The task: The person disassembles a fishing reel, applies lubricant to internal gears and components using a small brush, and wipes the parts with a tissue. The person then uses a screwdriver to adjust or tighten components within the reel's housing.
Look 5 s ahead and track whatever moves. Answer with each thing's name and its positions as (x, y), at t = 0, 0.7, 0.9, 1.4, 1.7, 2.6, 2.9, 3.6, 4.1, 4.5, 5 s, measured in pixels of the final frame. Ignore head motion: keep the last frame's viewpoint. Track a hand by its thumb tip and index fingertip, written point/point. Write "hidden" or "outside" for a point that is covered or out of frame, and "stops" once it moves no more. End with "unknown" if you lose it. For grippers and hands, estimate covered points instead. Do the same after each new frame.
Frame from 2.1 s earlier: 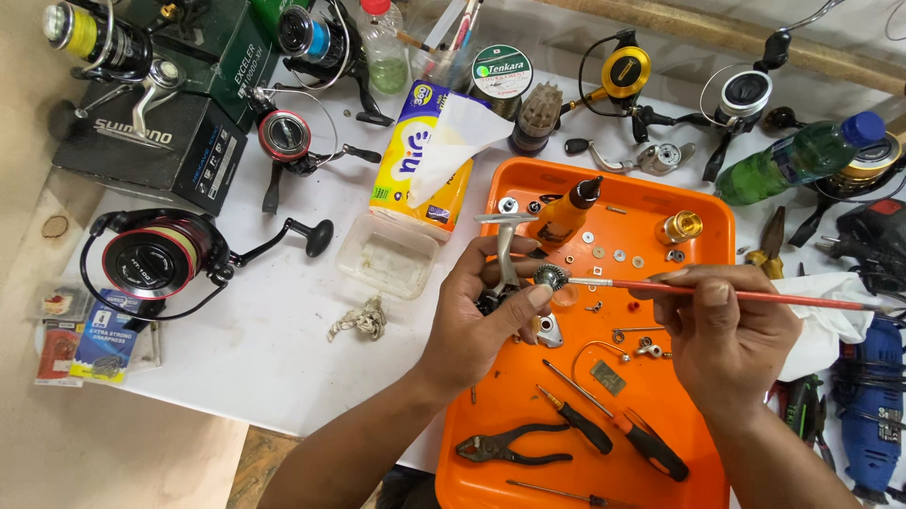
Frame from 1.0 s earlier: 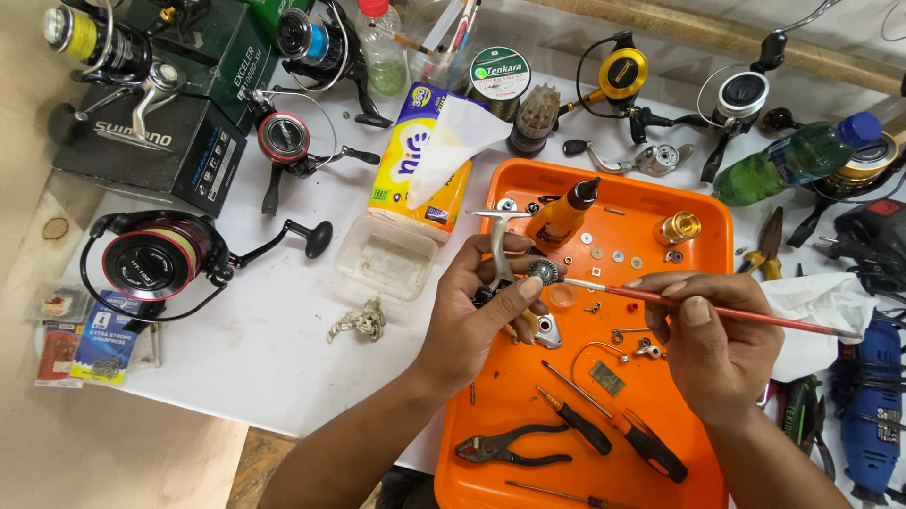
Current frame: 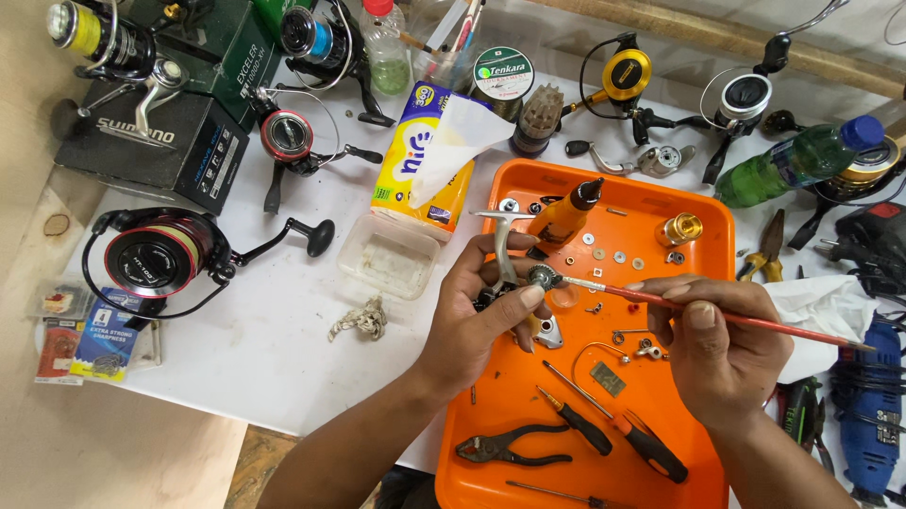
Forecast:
silver fishing reel body: (504, 269) (508, 273) (510, 275) (521, 290) (526, 294) (527, 302) (522, 301) (492, 275) (482, 264) (484, 266) (513, 290)
thin red paintbrush: (711, 312) (720, 285) (724, 280) (733, 311) (740, 324) (747, 297) (745, 310) (683, 330) (574, 324) (681, 323) (722, 315)
round metal drive gear with shaft: (542, 279) (548, 282) (549, 284) (564, 291) (569, 295) (572, 304) (572, 307) (536, 273) (523, 262) (526, 266) (550, 287)
left hand: (534, 289)/(530, 250) (543, 294)/(533, 248) (544, 299)/(533, 253) (563, 315)/(553, 259) (566, 320)/(555, 266) (569, 332)/(554, 264) (565, 336)/(548, 271) (537, 301)/(513, 245) (523, 290)/(500, 230) (528, 295)/(505, 231) (550, 316)/(528, 252)
right hand: (699, 306)/(678, 299) (718, 271)/(688, 280) (723, 267)/(697, 279) (731, 304)/(707, 301) (743, 314)/(717, 314) (749, 283)/(723, 293) (753, 299)/(725, 302) (645, 322)/(631, 317) (541, 320)/(555, 321) (633, 313)/(622, 313) (734, 306)/(700, 305)

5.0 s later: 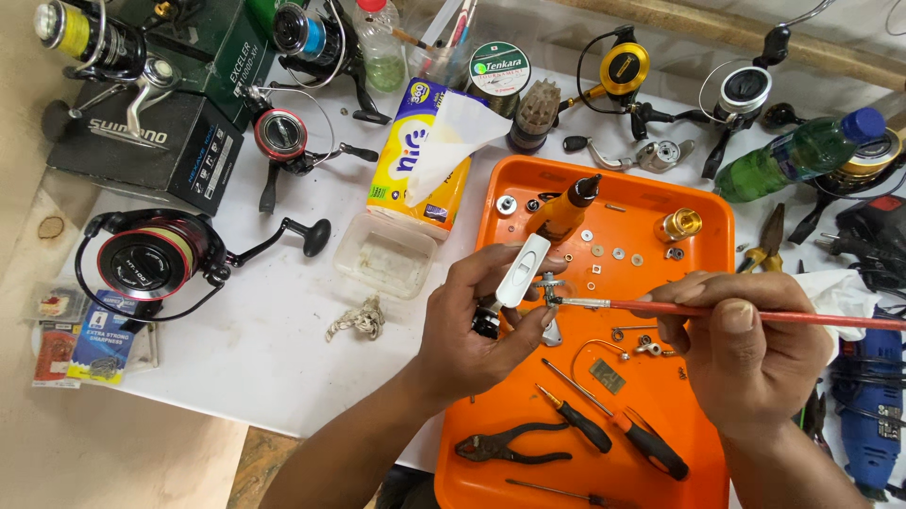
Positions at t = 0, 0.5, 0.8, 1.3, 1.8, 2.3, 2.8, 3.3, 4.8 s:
silver fishing reel body: (510, 290) (514, 296) (514, 301) (507, 291) (502, 282) (506, 274) (505, 270) (506, 271) (514, 280)
thin red paintbrush: (722, 312) (728, 317) (734, 313) (736, 322) (736, 335) (731, 360) (733, 363) (734, 366) (723, 387)
left hand: (548, 315)/(525, 251) (550, 321)/(527, 259) (549, 323)/(527, 258) (550, 321)/(524, 253) (543, 315)/(521, 256) (531, 299)/(531, 244) (523, 289)/(531, 239) (521, 294)/(531, 236) (530, 308)/(544, 246)
right hand: (734, 304)/(700, 302) (731, 305)/(693, 304) (753, 298)/(716, 300) (742, 308)/(701, 309) (741, 325)/(703, 316) (713, 339)/(670, 327) (734, 353)/(687, 328) (718, 352)/(680, 330) (704, 376)/(669, 344)

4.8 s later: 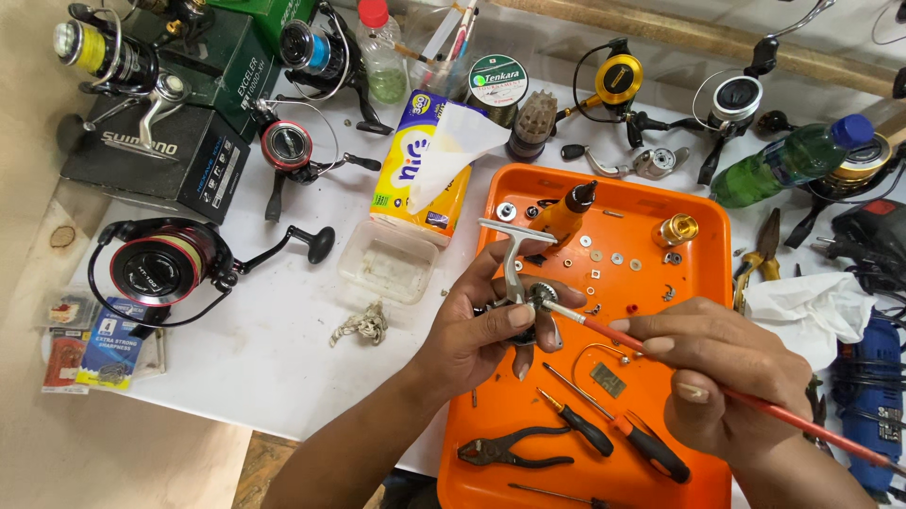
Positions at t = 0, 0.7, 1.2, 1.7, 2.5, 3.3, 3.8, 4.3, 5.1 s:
silver fishing reel body: (512, 283) (514, 283) (512, 279) (471, 256) (471, 255) (486, 265) (488, 264) (492, 264) (496, 269)
thin red paintbrush: (715, 383) (721, 397) (724, 383) (587, 318) (668, 328) (676, 353) (675, 362) (689, 378) (694, 367)
round metal drive gear with shaft: (542, 297) (543, 297) (538, 291) (496, 260) (497, 258) (512, 267) (515, 270) (520, 273) (523, 277)
left hand: (528, 310)/(541, 250) (531, 308)/(541, 249) (524, 302)/(539, 247) (485, 273)/(485, 215) (485, 271)/(493, 229) (495, 280)/(515, 242) (499, 283)/(515, 243) (505, 285)/(516, 242) (511, 292)/(520, 243)
right hand: (695, 372)/(662, 343) (696, 383)/(666, 357) (715, 367)/(675, 355) (551, 314)/(557, 322) (616, 318)/(605, 313) (653, 337)/(629, 319) (647, 347)/(624, 324) (648, 356)/(623, 336) (673, 355)/(643, 330)

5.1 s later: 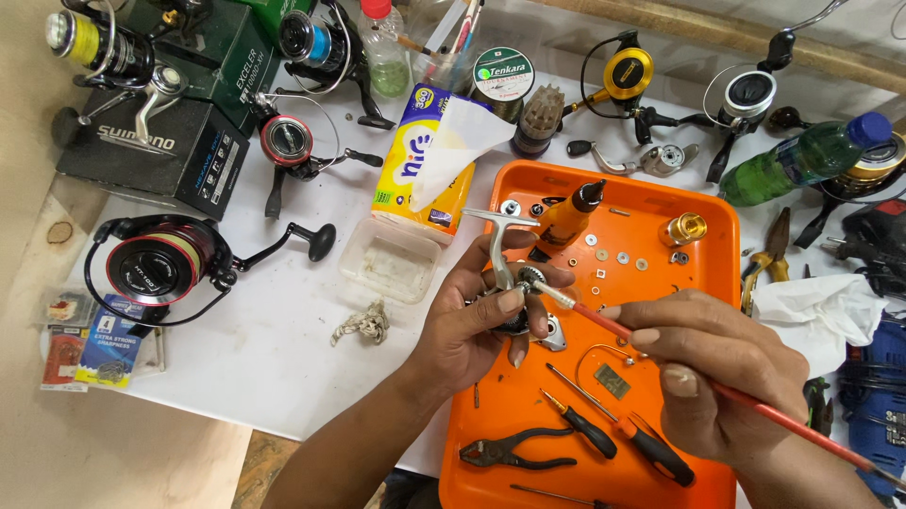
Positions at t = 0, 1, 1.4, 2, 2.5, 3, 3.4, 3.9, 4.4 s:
silver fishing reel body: (501, 271) (512, 282) (518, 289) (520, 292) (525, 300) (542, 318) (544, 322) (554, 334) (556, 336)
thin red paintbrush: (708, 379) (731, 399) (743, 384) (738, 404) (750, 399) (748, 342) (748, 320) stops
round metal drive gear with shaft: (529, 280) (547, 297) (560, 304) (562, 305) (565, 314) (577, 329) (578, 334) (584, 350) (586, 353)
left hand: (517, 295)/(527, 244) (545, 317)/(540, 260) (559, 334)/(556, 281) (559, 336)/(560, 258) (566, 339)/(566, 304) (573, 354)/(569, 291) (573, 360)/(571, 289) (576, 370)/(572, 288) (579, 371)/(575, 287)
right hand: (687, 366)/(655, 338) (726, 380)/(682, 365) (765, 379)/(714, 360) (730, 387)/(686, 368) (769, 399)/(715, 375) (758, 336)/(716, 336) (750, 309)/(716, 318) (746, 306)/(712, 318) (759, 307)/(723, 324)

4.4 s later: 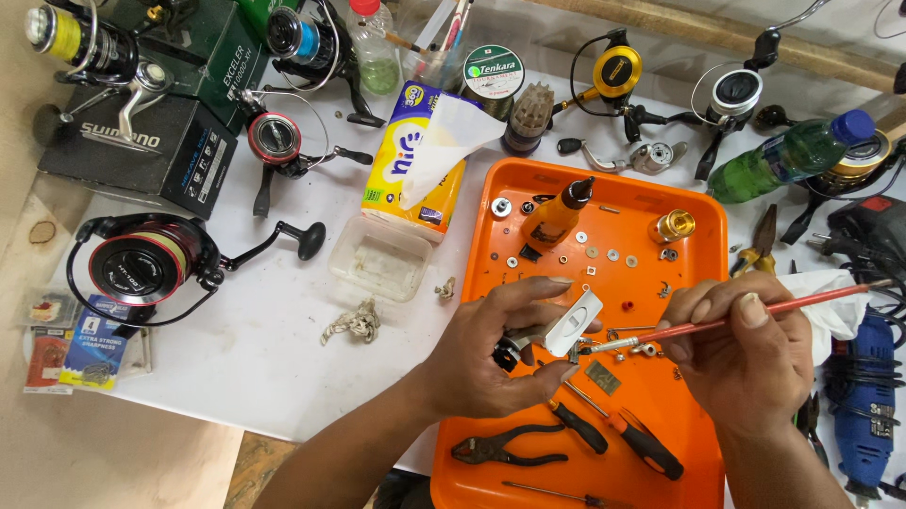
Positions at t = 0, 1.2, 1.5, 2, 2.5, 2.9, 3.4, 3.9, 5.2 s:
silver fishing reel body: (545, 334) (547, 339) (547, 340) (576, 359) (580, 353) (575, 352) (530, 298) (513, 280) (478, 259)
thin red paintbrush: (736, 317) (726, 330) (738, 336) (753, 367) (745, 390) (748, 380) (759, 371) (663, 415) (667, 338)
round metal drive gear with shaft: (575, 351) (577, 358) (575, 357) hidden hidden hidden (566, 318) (541, 288) (503, 258)
left hand: (568, 369)/(564, 285) (571, 373)/(562, 286) (568, 369)/(560, 290) (569, 356)/(578, 319) (565, 348)/(582, 308) (564, 348)/(570, 304) (555, 337)/(536, 229) (523, 296)/(526, 236) (487, 268)/(487, 202)
right hand: (744, 302)/(710, 320) (740, 319)/(703, 331) (746, 325)/(710, 337) (756, 360)/(713, 355) (694, 368)/(669, 356) (720, 357)/(689, 350) (807, 372)/(758, 346) (634, 411)/(613, 370) (643, 350)/(639, 322)

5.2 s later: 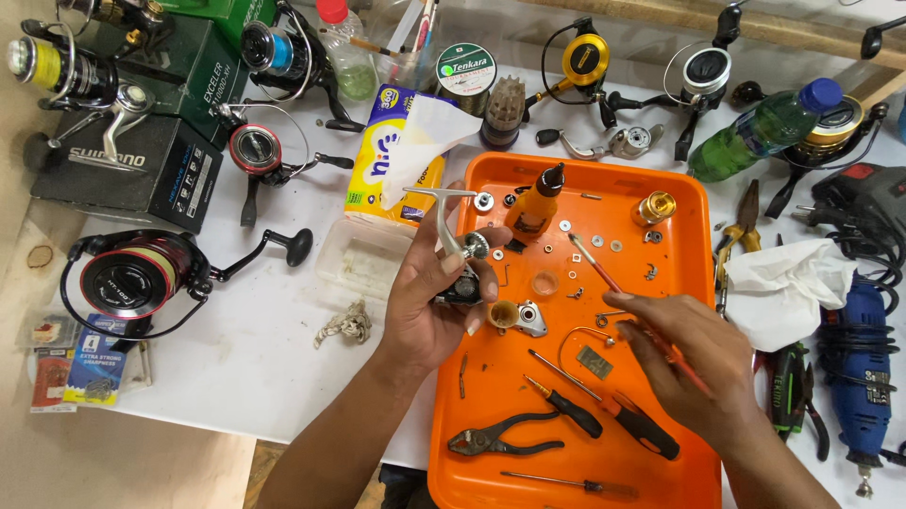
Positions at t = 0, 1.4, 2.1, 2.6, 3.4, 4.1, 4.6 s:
silver fishing reel body: (450, 249) (448, 250) (453, 252) (484, 277) (495, 279) stops
thin red paintbrush: (637, 312) (562, 280) (564, 286) (571, 295) stops
round metal drive gear with shaft: (474, 246) (473, 248) (479, 253) (511, 295) (548, 307) hidden hidden
left hand: (457, 256)/(457, 194) (456, 267)/(437, 201) (462, 268)/(443, 203) (491, 304)/(494, 206) (481, 298)/(499, 222) (485, 323)/(509, 237) (470, 305)/(503, 212)
right hand: (620, 327)/(612, 299) (542, 279)/(554, 277) (565, 279)/(575, 275) (562, 315)/(569, 265) (551, 322)/(549, 287) (518, 305)/(520, 290) (507, 310)/(523, 303)

